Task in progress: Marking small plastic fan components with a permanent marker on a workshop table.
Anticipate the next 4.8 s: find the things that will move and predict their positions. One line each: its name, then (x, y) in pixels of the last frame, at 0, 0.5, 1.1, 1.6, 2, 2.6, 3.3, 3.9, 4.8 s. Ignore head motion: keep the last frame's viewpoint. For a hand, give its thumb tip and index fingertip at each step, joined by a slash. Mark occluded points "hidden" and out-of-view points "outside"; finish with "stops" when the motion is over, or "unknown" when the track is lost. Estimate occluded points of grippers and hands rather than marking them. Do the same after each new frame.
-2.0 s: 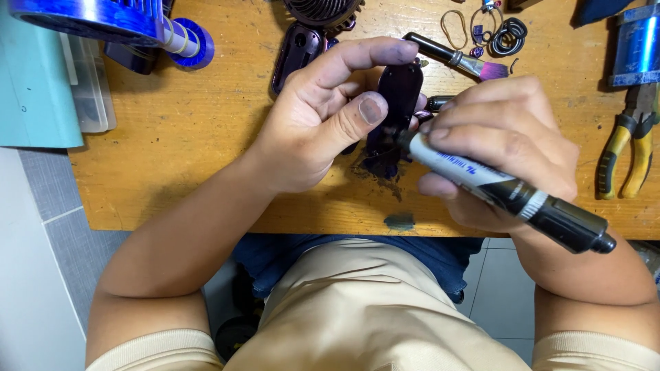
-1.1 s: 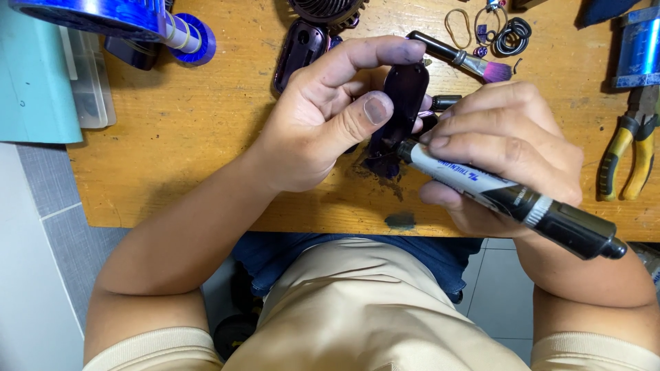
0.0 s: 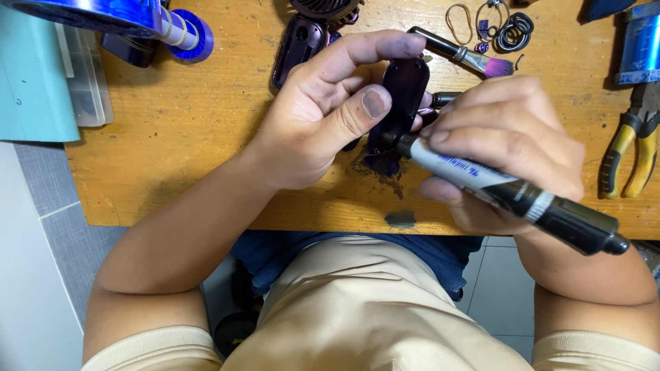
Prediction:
black and grey permanent marker: (509, 193) (514, 194) (505, 194) (496, 204) (501, 200) (503, 193) (499, 194) (497, 193) (483, 193)
right hand: (424, 188)/(434, 142) (429, 186)/(442, 138) (421, 186)/(434, 140) (412, 195)/(423, 152) (417, 191)/(431, 147) (418, 188)/(433, 142) (416, 189)/(430, 141) (418, 188)/(428, 140) (413, 191)/(421, 144)

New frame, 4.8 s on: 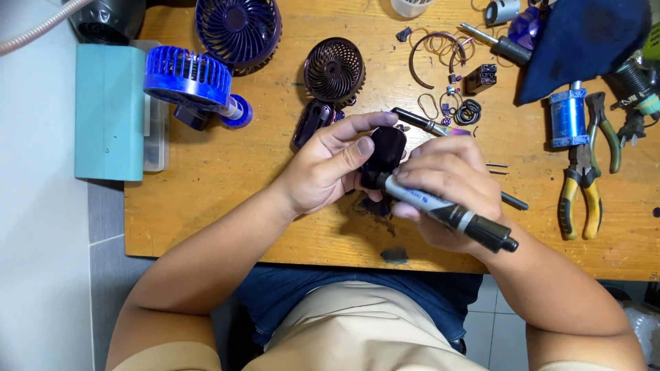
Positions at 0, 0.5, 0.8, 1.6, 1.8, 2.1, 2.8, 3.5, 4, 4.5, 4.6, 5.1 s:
black and grey permanent marker: (443, 211) (446, 215) (443, 218) (442, 220) (449, 216) (448, 216) (446, 214) (442, 222) (446, 221) (440, 142) (439, 141) (431, 136)
dark purple plastic fan handle shell: (384, 156) (385, 158) (386, 159) (387, 159) (388, 161) (387, 161) (387, 160) (387, 161) (388, 160) (350, 124) (343, 114) (362, 121)
left hand: (370, 144)/(392, 119) (372, 145)/(396, 119) (373, 145)/(396, 120) (374, 148)/(399, 123) (375, 149)/(399, 124) (375, 150)/(399, 125) (375, 151)/(399, 125) (374, 149)/(398, 125) (375, 149)/(399, 125) (338, 116)/(352, 70) (328, 103)/(338, 52) (352, 127)/(343, 61)
right hand: (395, 210)/(400, 179) (395, 216)/(401, 183) (394, 221)/(400, 189) (392, 220)/(403, 187) (397, 216)/(407, 184) (396, 217)/(404, 185) (397, 215)/(406, 182) (394, 223)/(399, 189) (395, 218)/(402, 192) (456, 135)/(425, 118) (465, 137)/(425, 115) (453, 130)/(430, 97)

